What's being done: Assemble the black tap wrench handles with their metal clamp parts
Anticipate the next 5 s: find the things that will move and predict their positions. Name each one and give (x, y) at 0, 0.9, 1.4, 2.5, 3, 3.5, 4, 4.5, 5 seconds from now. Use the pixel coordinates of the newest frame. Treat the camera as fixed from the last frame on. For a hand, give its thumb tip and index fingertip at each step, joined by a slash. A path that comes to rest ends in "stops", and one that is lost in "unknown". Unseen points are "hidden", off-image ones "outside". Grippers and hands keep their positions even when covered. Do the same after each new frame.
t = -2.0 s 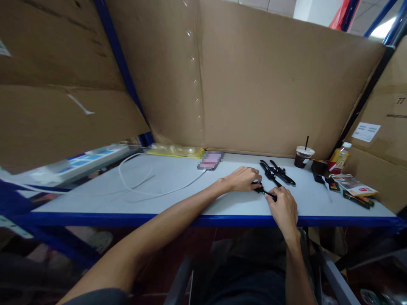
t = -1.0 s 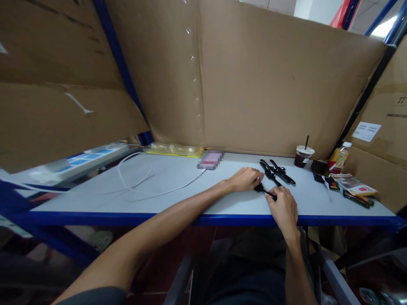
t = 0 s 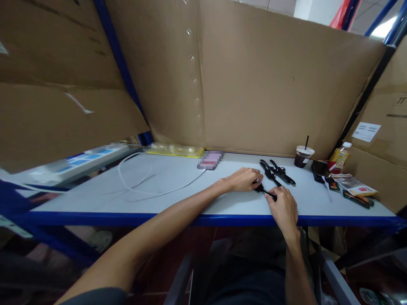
left hand: (256, 183)/(258, 185) (259, 183)/(257, 184) (257, 183)/(259, 186) (258, 182)/(260, 185) (255, 183)/(260, 186) (259, 182)/(263, 184) (258, 182)/(262, 183) (256, 177)/(260, 177) (245, 171)/(249, 172)

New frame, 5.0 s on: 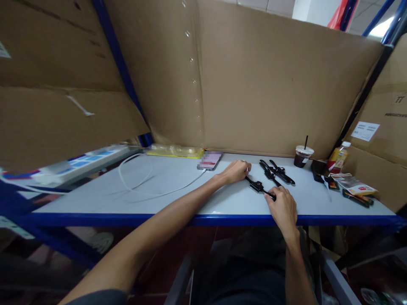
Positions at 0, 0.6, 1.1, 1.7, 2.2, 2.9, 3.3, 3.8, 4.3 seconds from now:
black watch-shaped handle: (257, 186) (257, 185) (257, 188) (254, 188) (254, 188) (257, 186) (261, 191) (307, 183) (304, 187)
small grey metal clamp plate: hidden hidden hidden (254, 171) (240, 170) stops
small black clamp piece: hidden hidden hidden (255, 165) (242, 163) stops
left hand: (245, 172)/(249, 173) (248, 172)/(253, 169) (255, 184)/(254, 185) (254, 166)/(250, 169) (240, 164)/(237, 168) stops
right hand: (268, 194)/(268, 195) (268, 195)/(269, 195) (268, 195)/(268, 195) (268, 195)/(267, 194) (268, 195)/(267, 194) (268, 196)/(268, 194) (274, 200)/(271, 200) (315, 195)/(314, 194) (312, 198)/(313, 190)

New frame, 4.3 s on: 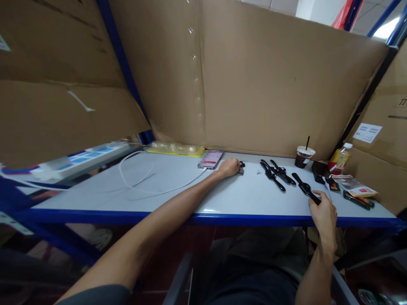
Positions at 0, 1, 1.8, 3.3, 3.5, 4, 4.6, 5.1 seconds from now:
black watch-shaped handle: (305, 188) (299, 180) stops
black watch-shaped handle: (270, 175) (271, 175) (274, 184) (275, 184) (274, 184) (270, 188) stops
black watch-shaped handle: (274, 171) (274, 171) (281, 180) stops
black watch-shaped handle: (282, 171) (282, 171) (290, 181) stops
left hand: (241, 165)/(237, 167) (242, 165)/(238, 168) (246, 168)/(243, 172) (254, 175)/(255, 177) (258, 176)/(260, 175) (272, 187)/(270, 184) (274, 185)/(267, 185) (268, 180)/(267, 181)
right hand: (313, 199)/(313, 191) (278, 183)/(279, 175) (289, 197)/(286, 190) (285, 195)/(280, 192) (283, 195)/(277, 192) (276, 196)/(276, 197) (278, 195)/(281, 198) (273, 196)/(274, 196)

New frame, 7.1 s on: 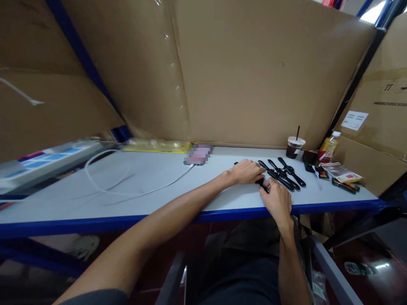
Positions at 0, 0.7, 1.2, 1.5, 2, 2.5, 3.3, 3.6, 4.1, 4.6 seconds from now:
left hand: (263, 176)/(258, 175) (261, 173)/(263, 174) (262, 176)/(257, 178) (261, 177)/(261, 180) (262, 175)/(259, 178) (262, 176)/(263, 180) (263, 173)/(262, 173) (264, 177)/(266, 175) (264, 176)/(264, 177) (266, 172)/(267, 173)

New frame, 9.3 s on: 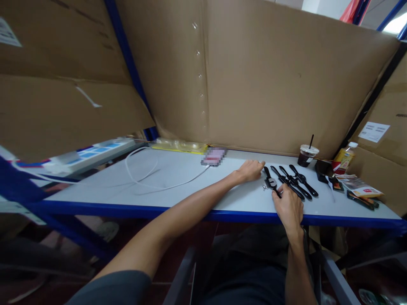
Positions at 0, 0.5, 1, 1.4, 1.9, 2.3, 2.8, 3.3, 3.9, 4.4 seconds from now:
black watch-shaped handle: (301, 178) (301, 178) (301, 178) (301, 178) (301, 178) (301, 178) (301, 178) (297, 177) (288, 178) (287, 178)
black watch-shaped handle: (272, 183) (275, 183) (281, 185) (281, 187) (300, 175) (318, 178) (307, 178) (302, 180) (293, 182) (292, 182)
black watch-shaped handle: (283, 180) (283, 180) (283, 180) (283, 180) (283, 180) (283, 180) (283, 180) (283, 180) (283, 180) (270, 181)
black watch-shaped handle: (293, 180) (293, 180) (293, 180) (293, 180) (293, 180) (293, 180) (293, 180) (292, 181) (281, 181) (281, 181)
left hand: (257, 172)/(261, 167) (268, 187)/(270, 187) (262, 184)/(264, 185) (258, 178)/(261, 181) stops
right hand: (276, 192)/(279, 193) (278, 191)/(281, 191) (286, 198)/(289, 198) (287, 198)/(290, 198) (308, 190)/(307, 186) (324, 188)/(324, 185) (316, 187)/(314, 184) (313, 189)/(309, 187) (305, 190)/(298, 187) (273, 189)/(275, 181)

